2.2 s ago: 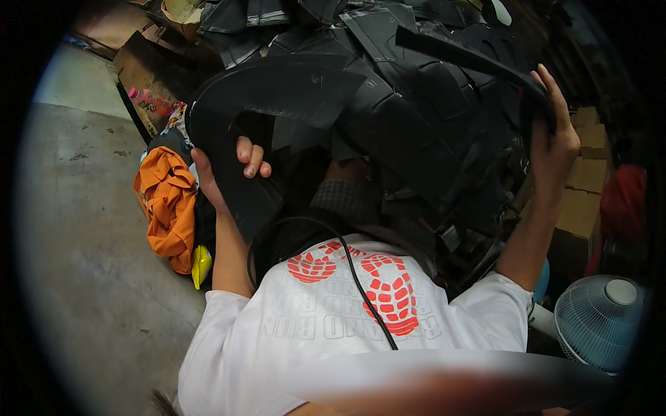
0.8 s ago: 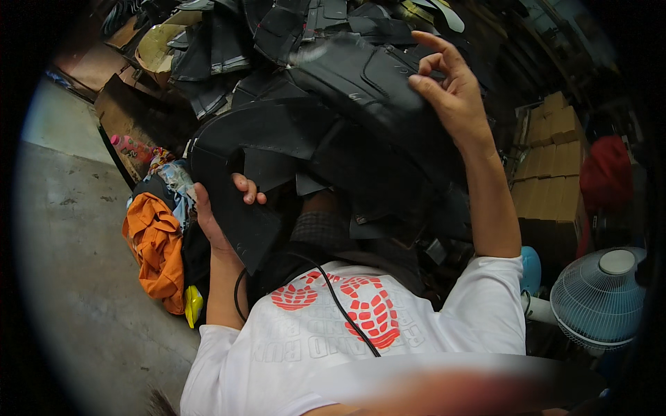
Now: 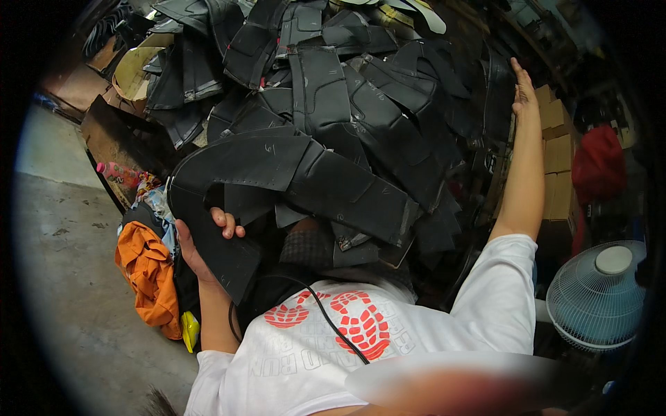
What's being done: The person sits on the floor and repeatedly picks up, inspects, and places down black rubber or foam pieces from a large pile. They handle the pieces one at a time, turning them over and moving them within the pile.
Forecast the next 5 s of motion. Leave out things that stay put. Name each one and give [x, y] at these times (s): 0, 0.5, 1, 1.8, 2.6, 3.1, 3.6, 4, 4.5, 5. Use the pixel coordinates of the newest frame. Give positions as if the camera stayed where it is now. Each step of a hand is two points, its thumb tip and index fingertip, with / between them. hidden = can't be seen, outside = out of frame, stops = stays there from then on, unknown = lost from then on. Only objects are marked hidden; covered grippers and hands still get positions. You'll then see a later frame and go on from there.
stack of black U-shaped pieces: [211, 166] [212, 172] [209, 174] [204, 171] [163, 180] [185, 170] [240, 158] [236, 161] stops
stack of long black stitched panels: [323, 94] [323, 94] [323, 94] [315, 90] [436, 81] [515, 92] [521, 130] [494, 113] [396, 112] [405, 60]
long black stitched panel: [496, 94] [466, 97] [464, 94] [454, 81] stops
left hand: [172, 220]/[215, 220] [176, 226]/[204, 200] [174, 226]/[207, 207] [174, 214]/[221, 215] [153, 233]/[179, 228] [164, 226]/[187, 191] [206, 190]/[251, 200] [209, 191]/[252, 199] [212, 192]/[257, 200] [216, 190]/[257, 201]
right hand: [507, 60]/[522, 66] [469, 65]/[490, 70] [466, 57]/[490, 57] [331, 101]/[332, 50] unknown

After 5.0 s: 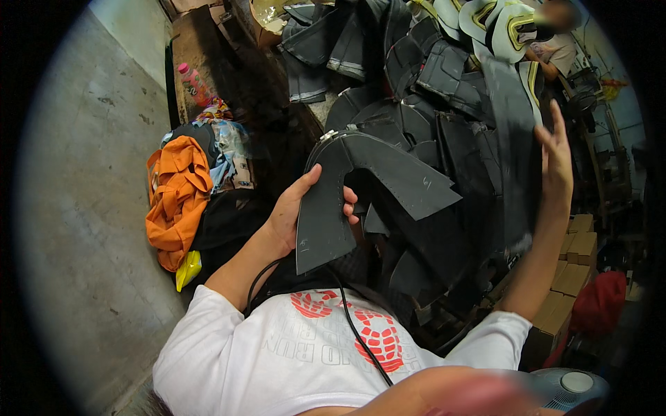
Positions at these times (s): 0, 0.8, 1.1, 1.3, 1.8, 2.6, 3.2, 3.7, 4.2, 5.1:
stack of black U-shaped pieces: [349, 154] [349, 157] [349, 156] [346, 153] [349, 149] [361, 107] [531, 150] [536, 155] [522, 158] [529, 170]
stack of long black stitched panels: [515, 151] [450, 71] [486, 58] [523, 111] [544, 233] [536, 291] [526, 303] [519, 303] [515, 302] [477, 213]
left hand: [315, 163]/[349, 196] [316, 165]/[349, 198] [315, 165]/[350, 198] [316, 164]/[350, 196] [313, 165]/[348, 192] [298, 128]/[352, 161] [538, 125]/[538, 131] [546, 141]/[545, 136] [527, 159]/[514, 151] [472, 217]/[465, 191]
right hand: [532, 125]/[545, 101] [447, 52]/[481, 49] [491, 47]/[502, 44] [529, 82]/[537, 60] [562, 266]/[590, 240] [545, 310]/[568, 302] [536, 320]/[557, 314] [527, 317]/[547, 313] [522, 319]/[542, 316] [492, 237]/[532, 203]

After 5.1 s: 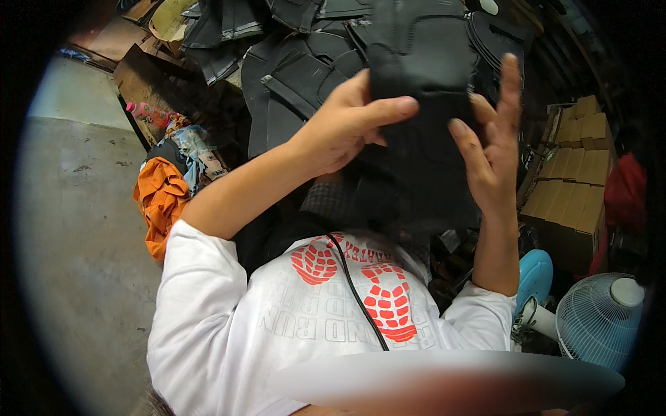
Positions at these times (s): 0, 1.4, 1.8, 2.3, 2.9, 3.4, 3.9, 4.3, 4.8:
stack of long black stitched panels: [421, 99] [301, 104] [305, 99] [303, 102] [300, 99] [278, 106] [257, 118] [304, 112] [300, 120]
long black stitched panel: [392, 139] [392, 139] [392, 139] [392, 139] [392, 139] [392, 139] [392, 139] [383, 123] [368, 98]
long black stitched panel: hidden [401, 67] [391, 67] [495, 60] [497, 54] [493, 62] hidden hidden hidden
long black stitched panel: hidden hidden hidden [407, 91] [407, 91] [407, 91] [428, 63] [474, 83] [489, 52]
left hand: [410, 104]/[405, 83] [273, 116]/[282, 95] [276, 117]/[284, 99] [274, 119]/[284, 97] [275, 117]/[282, 98] [236, 130]/[254, 105] [218, 146]/[234, 119] [263, 131]/[283, 111] [276, 134]/[293, 116]
right hand: [459, 124]/[495, 66] [446, 91]/[485, 38] [423, 122]/[434, 52] [492, 81]/[523, 30] [487, 55]/[525, 43] [429, 100]/[443, 52] [446, 87]/[464, 34] [486, 75]/[506, 38] [405, 137]/[409, 65]

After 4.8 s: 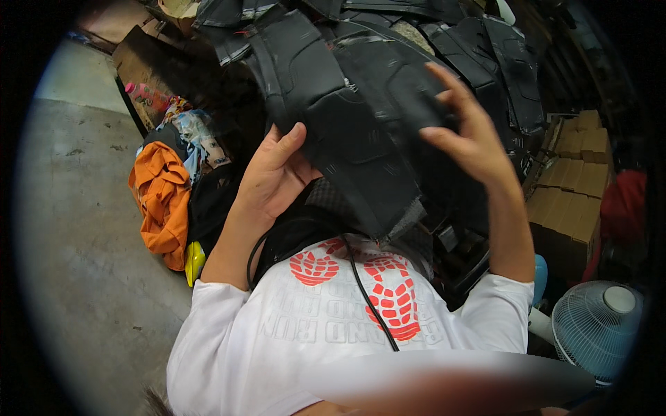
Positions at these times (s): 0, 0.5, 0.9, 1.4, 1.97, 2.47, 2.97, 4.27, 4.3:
stack of long black stitched panels: [323, 109] [323, 105] [301, 104] [277, 105] [259, 115] [240, 122] [319, 94] [307, 90] [308, 86]
long black stitched panel: [401, 94] [448, 84] [516, 62] [491, 64] [491, 64] [491, 64] [491, 64] hidden hidden
black U-shaped piece with red backing: [394, 62] [394, 62] [394, 62] [394, 62] [455, 28] [404, 2] [429, 8] [515, 48] [513, 48]
left hand: [296, 121]/[313, 104] [287, 125]/[304, 105] [263, 132]/[284, 112] [233, 137]/[259, 116] [209, 149]/[241, 120] [204, 159]/[228, 130] [314, 90]/[311, 80] [286, 79]/[291, 70] [291, 77]/[295, 70]
right hand: [428, 136]/[438, 65] [469, 129]/[490, 44] [527, 57]/[549, 40] [441, 101]/[451, 47] [527, 76]/[551, 52] [494, 45]/[506, 17] [493, 60]/[511, 34] [556, 117]/[565, 94] [556, 119]/[565, 96]

